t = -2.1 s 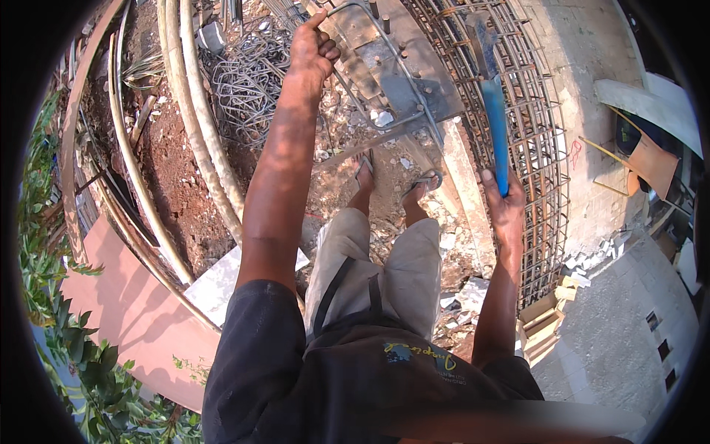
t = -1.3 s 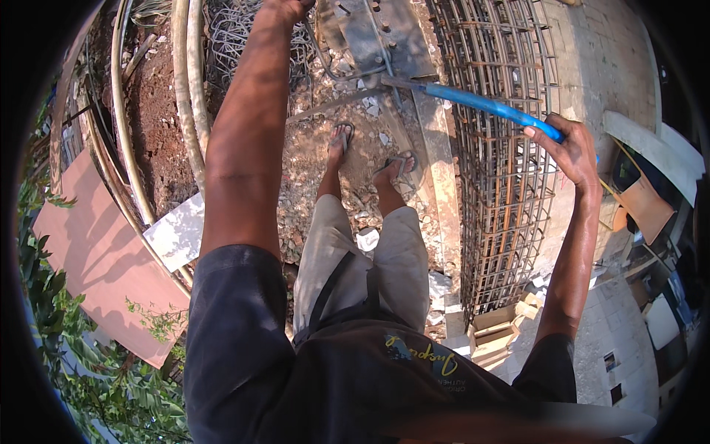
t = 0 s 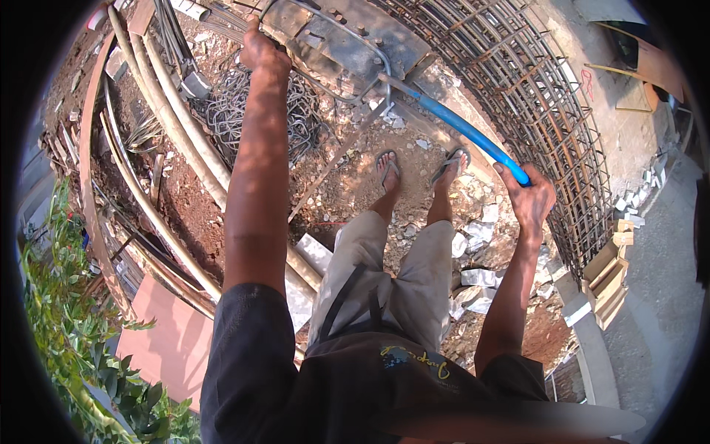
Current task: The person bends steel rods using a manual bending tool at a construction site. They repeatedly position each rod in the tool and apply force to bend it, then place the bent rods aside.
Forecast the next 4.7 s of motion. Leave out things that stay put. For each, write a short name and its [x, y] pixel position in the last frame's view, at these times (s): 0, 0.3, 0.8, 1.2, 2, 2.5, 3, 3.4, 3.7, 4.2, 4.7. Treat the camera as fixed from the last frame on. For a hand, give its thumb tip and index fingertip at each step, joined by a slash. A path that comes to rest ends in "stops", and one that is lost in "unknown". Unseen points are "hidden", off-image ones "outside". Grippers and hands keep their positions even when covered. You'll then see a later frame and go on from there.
blue-handled rebar bending tool: [460, 125] [462, 128] [425, 149] [384, 187] [497, 126] [508, 143] [518, 159] [516, 196] [514, 205] [492, 155] [531, 159]
steel rod: [338, 24] [352, 31] [323, 56] [320, 67] [311, 9] [221, 107] hidden hidden hidden hidden hidden
steel rod: hidden hidden hidden hidden hidden hidden hidden hidden [149, 2] [202, 11] [348, 14]
left hand: [253, 16]/[260, 25] [251, 19]/[258, 33] [234, 34]/[236, 60] [236, 30]/[241, 48] [233, 33]/[250, 32] [176, 161]/[194, 146] [185, 96]/[193, 103] [196, 21]/[194, 35] [193, 13]/[199, 17] [347, 76]/[360, 20] [497, 134]/[485, 107]
right hand: [498, 167]/[517, 184] [499, 170]/[517, 182] [477, 198]/[490, 204] [413, 229]/[426, 239] [503, 186]/[505, 190] [525, 188]/[526, 193] [521, 199]/[525, 202] [521, 220]/[525, 222] [520, 216]/[525, 217] [524, 209]/[530, 207] [547, 204]/[550, 198]

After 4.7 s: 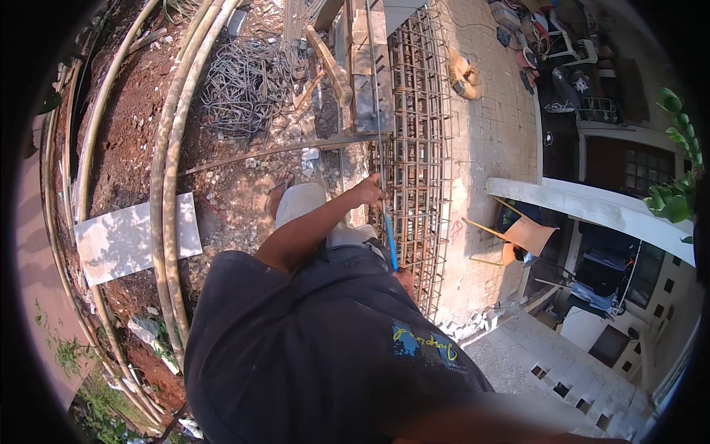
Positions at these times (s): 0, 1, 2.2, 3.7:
blue-handled rebar bending tool: [390, 236] [395, 250] [410, 186] [418, 159]
steel rod: [375, 89] [371, 108] [370, 118] [366, 115]
left hand: [388, 194]/[389, 180] [377, 209]/[375, 204] [376, 212]/[372, 211] [367, 198]/[372, 220]
right hand: [389, 269]/[392, 269] [401, 282]/[402, 281] [422, 220]/[425, 229] [428, 169]/[437, 175]

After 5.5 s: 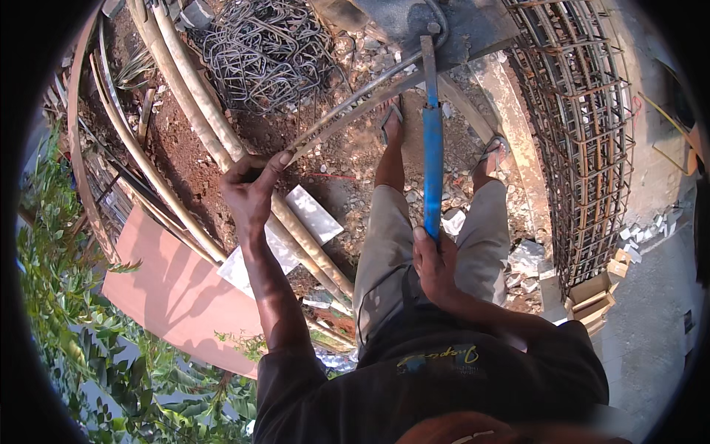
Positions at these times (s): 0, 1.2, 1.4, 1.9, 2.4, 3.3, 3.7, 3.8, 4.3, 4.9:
blue-handled rebar bending tool: [433, 144] [596, 110] [545, 98] [534, 96] [552, 98] [581, 79] [559, 67] [560, 68] [531, 120] [504, 142]
steel rod: [442, 24] hidden outside outside outside outside outside outside outside outside
left hand: [291, 151]/[284, 165] [156, 144]/[174, 141] [271, 46]/[272, 60] [315, 21]/[305, 33] [305, 26]/[299, 44] [297, 25]/[277, 53] [298, 26]/[259, 40] [340, 45]/[307, 50] [425, 144]/[420, 184] [391, 144]/[388, 159]
right hand: [419, 223]/[424, 245] [533, 180]/[530, 152] [504, 138]/[504, 144] [501, 118]/[501, 133] [528, 148]/[527, 145] [614, 111]/[623, 110] [615, 118]/[626, 116] [614, 118]/[628, 121] [555, 173]/[568, 202] [511, 218]/[514, 234]

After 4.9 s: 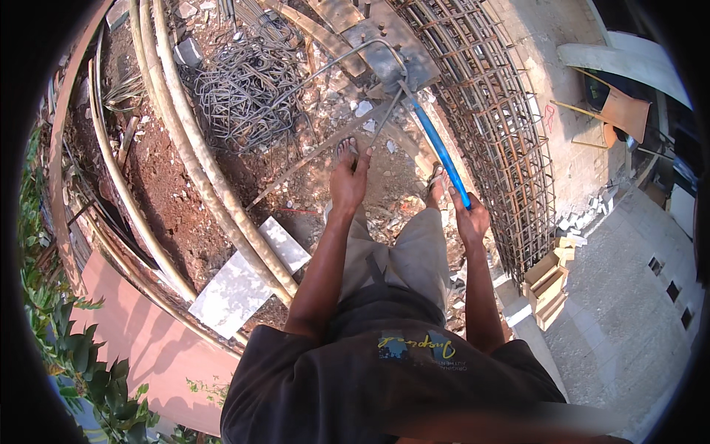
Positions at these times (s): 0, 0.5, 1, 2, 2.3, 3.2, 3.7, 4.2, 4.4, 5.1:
blue-handled rebar bending tool: [438, 144] [424, 150] [400, 158] [417, 160] [400, 154] [452, 72] [471, 137] [405, 173] [407, 169] [411, 169]
steel rod: [393, 52] [384, 54] [394, 54] [403, 43] [393, 50] [325, 3] [342, 17] [397, 56] [388, 54] [393, 52]
left hand: [368, 152]/[363, 167] [360, 152]/[354, 159] [330, 134]/[320, 135] [327, 84]/[320, 57] [340, 106]/[323, 58] [328, 28]/[333, 32] [363, 88]/[368, 75] [355, 109]/[371, 119] [345, 93]/[355, 105] [335, 72]/[335, 82]
right hand: [452, 189]/[458, 206] [439, 200]/[444, 208] [387, 219]/[390, 225] [378, 211]/[381, 221] [382, 209]/[394, 220] [429, 103]/[430, 112] [425, 164]/[424, 166] [377, 207]/[376, 196] [382, 205]/[383, 192] [403, 212]/[401, 207]

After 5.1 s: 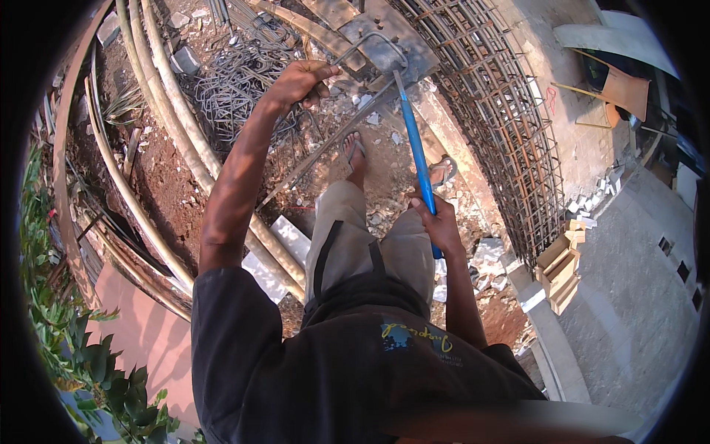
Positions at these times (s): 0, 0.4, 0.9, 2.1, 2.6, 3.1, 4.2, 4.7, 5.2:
blue-handled rebar bending tool: [418, 159] [430, 152] [400, 153] [403, 156] [411, 153] [447, 121] [452, 77] [480, 80] [465, 86]
steel rod: [390, 44] [391, 44] [395, 48] [396, 49] [395, 46] [328, 17] outside [386, 46] [377, 55]
left hand: [335, 68]/[336, 78] [331, 67]/[333, 70] [326, 68]/[319, 63] [340, 101]/[337, 58] [348, 109]/[330, 59] [410, 86]/[327, 85] [303, 18]/[320, 24] [301, 6]/[302, 17] [289, 5]/[288, 17]
right hand: [413, 201]/[411, 197] [433, 192]/[432, 195] [395, 196]/[403, 213] [391, 201]/[394, 215] [396, 204]/[403, 215] [421, 156]/[418, 152] [431, 90]/[429, 102] [459, 121]/[459, 120] [504, 104]/[516, 110]

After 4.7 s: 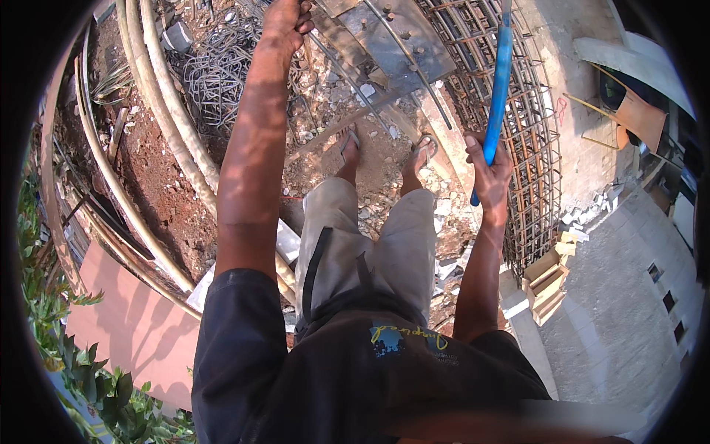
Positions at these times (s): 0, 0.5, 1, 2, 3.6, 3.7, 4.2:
blue-handled rebar bending tool: [499, 94] [479, 95] [495, 74] [477, 85] [407, 156] [397, 160] [367, 146]
steel rod: [394, 39] [382, 47] [390, 49] [351, 12] [364, 64] [364, 63] [343, 34]
left hand: outside outside outside outside/[270, 4] outside/[269, 4] outside/[272, 2] outside/[259, 9]
right hand: [468, 138]/[467, 136] [520, 122]/[531, 129] [529, 87]/[547, 89] [516, 107]/[536, 114] [438, 215]/[449, 226] [425, 221]/[435, 231] [376, 208]/[384, 221]

